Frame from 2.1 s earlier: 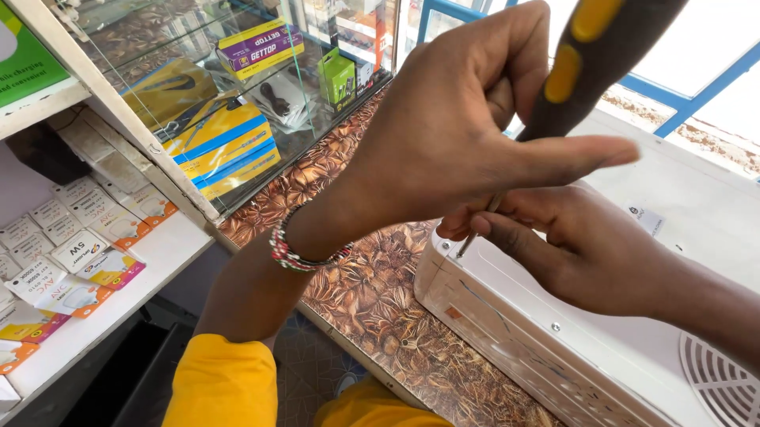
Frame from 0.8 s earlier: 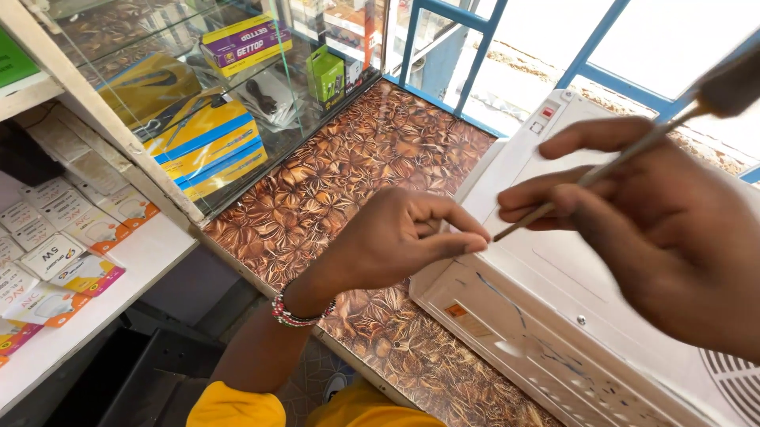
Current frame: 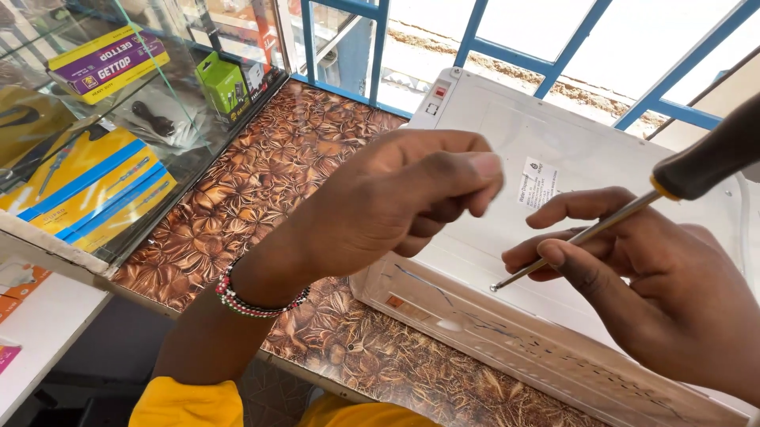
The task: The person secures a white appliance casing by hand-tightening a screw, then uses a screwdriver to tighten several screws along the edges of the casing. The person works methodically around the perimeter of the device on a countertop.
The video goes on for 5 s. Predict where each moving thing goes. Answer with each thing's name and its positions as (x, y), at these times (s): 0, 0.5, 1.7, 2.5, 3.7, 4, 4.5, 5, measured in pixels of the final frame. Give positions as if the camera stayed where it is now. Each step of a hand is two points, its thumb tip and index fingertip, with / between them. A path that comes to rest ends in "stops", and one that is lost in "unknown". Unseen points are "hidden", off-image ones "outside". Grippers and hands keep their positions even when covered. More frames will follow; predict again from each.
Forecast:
black and yellow screwdriver: (665, 187) (676, 198) (633, 195) (665, 179) (669, 194) outside outside outside
small silver screw: (493, 288) (493, 288) (493, 288) (493, 288) (493, 288) (524, 275) (590, 248) hidden
left hand: (487, 164)/(472, 213) (733, 167)/(686, 182) (736, 264)/(693, 197) (705, 230)/(725, 215) (512, 343)/(503, 284) (509, 304)/(504, 296) (593, 223)/(579, 264) outside
right hand: (551, 255)/(526, 254) (560, 263)/(518, 273) (543, 281)/(501, 269) (559, 267)/(509, 268) (559, 265)/(549, 261) (649, 225)/(614, 227) outside/(744, 328) outside/(712, 338)

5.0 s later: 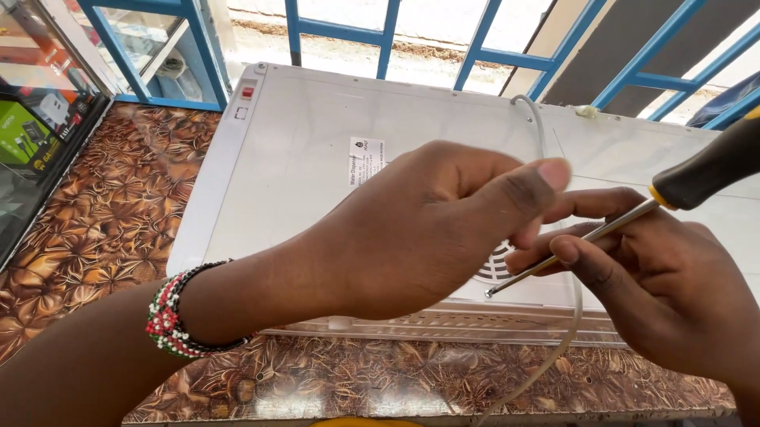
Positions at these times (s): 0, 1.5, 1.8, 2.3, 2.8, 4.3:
black and yellow screwdriver: (665, 193) (666, 220) (674, 218) (665, 187) (657, 171) (679, 203)
left hand: (562, 168)/(512, 265) (725, 266)/(625, 183) (717, 251)/(629, 177) (709, 233)/(654, 159) (704, 278)/(650, 215) (499, 308)/(489, 282)
right hand: (561, 242)/(523, 261) (571, 283)/(547, 261) (556, 283)/(552, 283) (556, 273)/(599, 299) (537, 270)/(507, 248) (538, 263)/(501, 266)

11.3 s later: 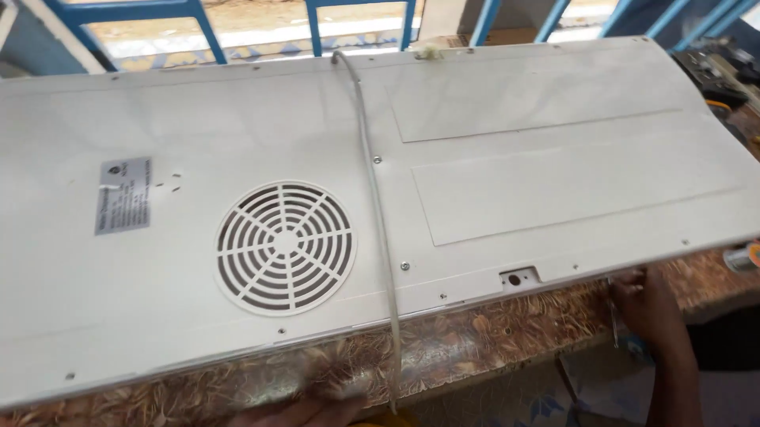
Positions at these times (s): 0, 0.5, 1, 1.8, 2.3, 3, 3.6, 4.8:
black and yellow screwdriver: hidden hidden (658, 244) (609, 109) (722, 107) (706, 187) (595, 160) (635, 93)
grey power cord: (382, 243) (183, 270) (319, 326) stops
right hand: (614, 285)/(623, 281) (663, 253)/(652, 257) (716, 296)/(688, 237) (484, 200)/(483, 205) (544, 223)/(546, 226) (434, 300)/(380, 287) (437, 267)/(436, 259) (425, 268)/(404, 276)

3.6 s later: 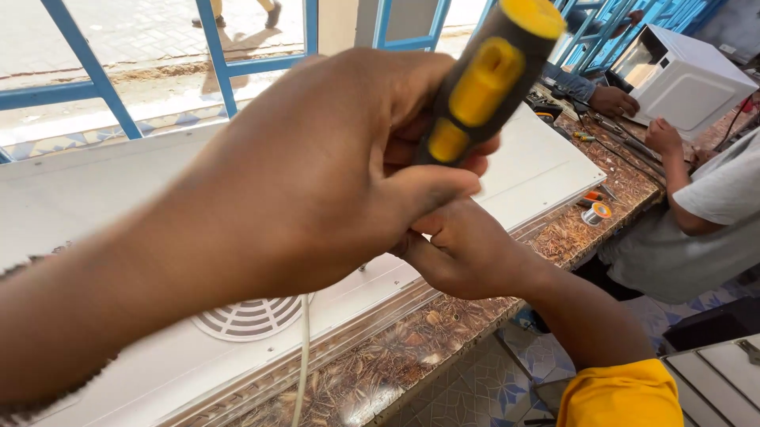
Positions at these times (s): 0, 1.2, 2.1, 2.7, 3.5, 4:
black and yellow screwdriver: (451, 136) (454, 99) (443, 115) (417, 121) (390, 98) (420, 138)
left hand: (470, 189)/(476, 168) (482, 118)/(423, 56) unknown
right hand: (386, 238)/(383, 236) (379, 235)/(364, 253) (363, 245)/(351, 254) (359, 239)/(343, 248) (352, 241)/(335, 246) (372, 240)/(380, 242)

